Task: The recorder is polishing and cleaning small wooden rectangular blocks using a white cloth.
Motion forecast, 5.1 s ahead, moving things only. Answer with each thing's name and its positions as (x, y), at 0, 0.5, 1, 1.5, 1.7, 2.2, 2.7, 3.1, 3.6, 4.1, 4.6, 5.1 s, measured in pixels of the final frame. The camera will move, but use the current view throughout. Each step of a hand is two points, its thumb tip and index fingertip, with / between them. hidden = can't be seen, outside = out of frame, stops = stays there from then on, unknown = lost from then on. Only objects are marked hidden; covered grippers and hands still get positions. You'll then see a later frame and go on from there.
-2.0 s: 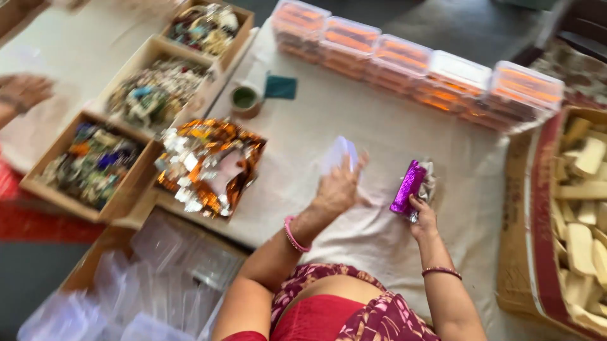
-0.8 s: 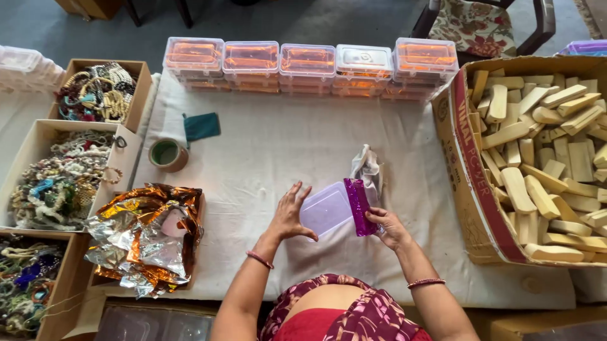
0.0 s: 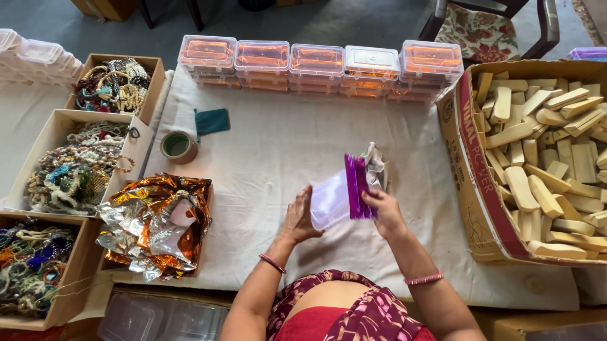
clear plastic box: (331, 200) (321, 188) (321, 187) (315, 178) (315, 177) (316, 176) (316, 176) (334, 165) (355, 118) stops
purple foil packet: (358, 187) (325, 161) (314, 190) (316, 189) (317, 188) (318, 186) (318, 187) (330, 158) (354, 114) stops
white cloth: (376, 169) (376, 169) (376, 169) (376, 169) (376, 169) (376, 169) (399, 166) (407, 162) stops
left hand: (322, 233)/(309, 186) (310, 225)/(290, 175) (304, 225)/(296, 171) (313, 201)/(309, 186) (308, 196)/(308, 184) (311, 196)/(303, 176) (289, 171)/(271, 161) (317, 195)/(312, 184) (324, 217)/(322, 206) (322, 230)/(322, 210) (322, 227)/(316, 208) (325, 232)/(312, 213)
right hand: (364, 194)/(361, 192) (336, 169)/(335, 159) (328, 190)/(324, 182) (326, 187)/(322, 182) (328, 191)/(324, 181) (332, 190)/(327, 173) (375, 181)/(385, 170) (359, 179)/(357, 181) (380, 142)/(387, 139) (468, 154)/(469, 148) (517, 171)/(518, 170) (578, 169)/(591, 159)

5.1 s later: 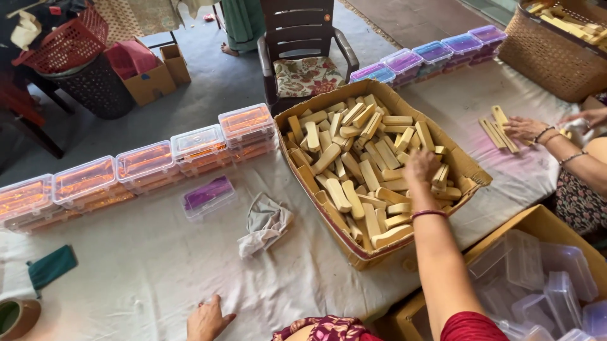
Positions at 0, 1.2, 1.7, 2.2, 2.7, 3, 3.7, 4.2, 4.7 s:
white cloth: (264, 224) (279, 222) (239, 266) (212, 246) (216, 263) (212, 269) (223, 271) (222, 268) (234, 259)
small wooden block: hidden (178, 280) (212, 250) (220, 270) (209, 273) (227, 276) (220, 282) (227, 285) (231, 277)
left hand: (234, 315)/(215, 301) (214, 297)/(202, 277) (212, 254)/(209, 245) (219, 265)/(223, 256) (205, 265)/(213, 257) (214, 267)/(231, 272) (219, 277)/(216, 267) (229, 278)/(233, 273) (225, 282)/(236, 274)
right hand: (407, 165)/(412, 154) (269, 240)/(277, 218) (258, 268)/(253, 258) (237, 254)/(233, 238) (238, 242)/(232, 231) (225, 250)/(215, 241) (235, 241)/(240, 236) (231, 253)/(234, 246) (242, 245)/(242, 246)

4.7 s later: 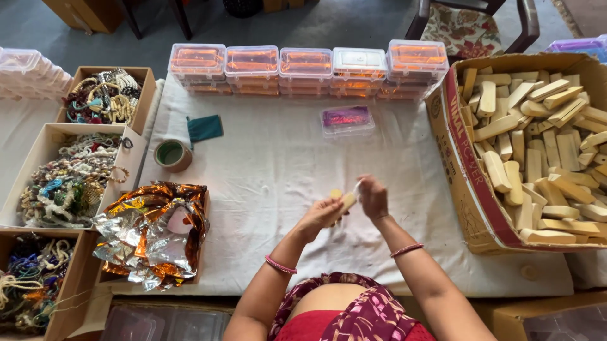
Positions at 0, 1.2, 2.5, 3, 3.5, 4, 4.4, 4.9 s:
white cloth: (358, 189) (324, 196) (335, 216) (343, 184) (352, 180) (350, 191) (356, 188) (359, 193)
small wooden block: (345, 204) (328, 218) (325, 208) (327, 201) (335, 203) (330, 200) (335, 208) (338, 213)
left hand: (341, 206)/(349, 204) (318, 196)/(329, 186) (325, 196)/(313, 183) (310, 191)/(341, 189) (340, 199)/(340, 184) (331, 193)/(333, 181) (333, 198)/(341, 195) (338, 200)/(344, 195)
right hand: (361, 180)/(357, 181) (323, 198)/(325, 180) (330, 234)/(337, 202) (341, 180)/(355, 168) (351, 175)/(353, 172) (350, 188)/(354, 176) (356, 182)/(357, 176) (357, 190)/(358, 183)

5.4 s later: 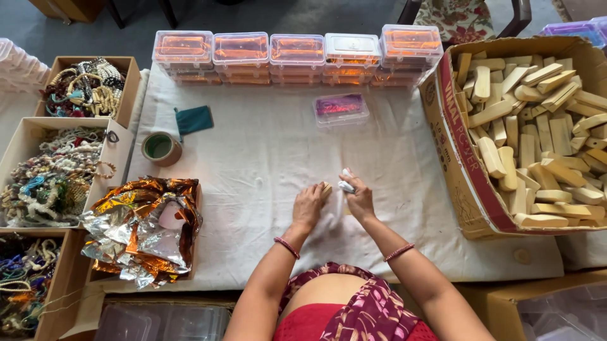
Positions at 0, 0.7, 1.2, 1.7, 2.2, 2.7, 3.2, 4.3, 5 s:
white cloth: (346, 184) (326, 194) (319, 203) (318, 205) (326, 203) (341, 201) (360, 196) (343, 193) (354, 174)
small wooden block: (326, 188) hidden hidden hidden (350, 197) (330, 202) (351, 185) (330, 171) (349, 181)
left hand: (323, 200)/(321, 182) (324, 183)/(334, 171) (310, 195)/(323, 185) (327, 196)/(329, 188) (325, 189)/(335, 185) (326, 199)/(331, 198) (353, 274)/(356, 270) (324, 167)/(317, 156) (349, 180)/(349, 173)
right hand: (345, 188)/(341, 173) (321, 201)/(332, 177) (308, 213)/(308, 196) (313, 206)/(315, 189) (314, 228)/(310, 203) (337, 204)/(337, 188) (354, 189)/(360, 182) (342, 182)/(340, 167) (355, 169)/(362, 155)

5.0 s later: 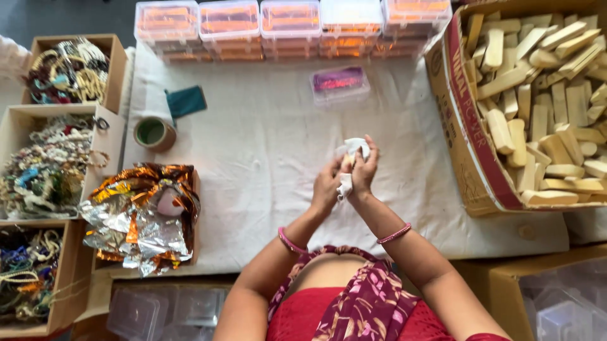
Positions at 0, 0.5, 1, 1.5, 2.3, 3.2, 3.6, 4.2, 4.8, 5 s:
white cloth: (353, 156) (344, 169) (342, 186) (360, 174) (339, 183) (325, 175) (348, 149) (333, 161) (357, 170) (362, 163)
small wooden block: (348, 192) (348, 192) hidden hidden hidden (320, 162) (337, 194) (322, 189) (338, 165) (351, 170)
small wooden block: (347, 165) (337, 194) (337, 192) (338, 190) hidden (279, 173) (279, 173) (279, 173) (279, 173) (271, 172)
left hand: (348, 164)/(347, 156) (340, 167)/(348, 168) (337, 178)/(345, 174) (353, 177)/(360, 180) (339, 175)/(343, 166) (318, 163)/(330, 167) (342, 178)/(349, 179) (325, 162)/(329, 154) (315, 158)/(299, 145) (293, 172)/(280, 155)
right hand: (354, 151)/(362, 135) (353, 146)/(349, 153) (342, 166)/(342, 161) (364, 152)/(358, 166) (341, 162)/(335, 156) (324, 190)/(320, 174) (354, 145)/(353, 135) (337, 177)/(332, 166) (342, 165)/(346, 162) (362, 167)/(360, 151)

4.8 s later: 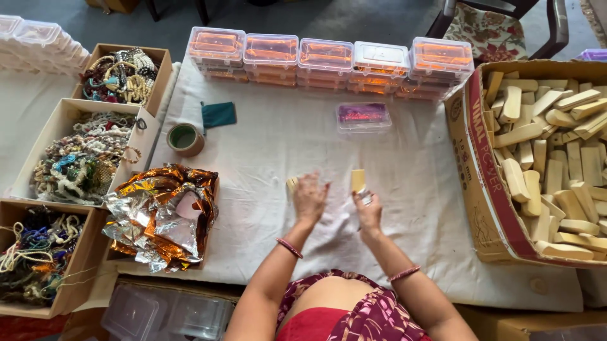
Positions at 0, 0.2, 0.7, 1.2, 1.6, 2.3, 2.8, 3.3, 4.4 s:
white cloth: (366, 200) (372, 194) (342, 185) (345, 183) (355, 171) (347, 179) (346, 178) (343, 186) (341, 179)
small wooden block: (358, 181) (370, 184) stops
small wooden block: (293, 186) (289, 189) (332, 199) (340, 196) (347, 192) hidden hidden (338, 181) hidden
left hand: (328, 184)/(315, 170) (306, 195)/(296, 177) (330, 189)/(342, 181) (321, 176)/(353, 176) (344, 181)/(348, 172) (340, 181)/(351, 176) (343, 184)/(352, 175) (332, 176)/(337, 170) (338, 177)/(335, 166)
right hand: (353, 193)/(357, 192) (372, 198)/(371, 182) (337, 189)/(342, 175) (332, 198)/(343, 179) (368, 177)/(364, 173) (337, 192)/(339, 181) (355, 181)/(349, 173) (343, 194)/(346, 183) (343, 193)/(344, 180)

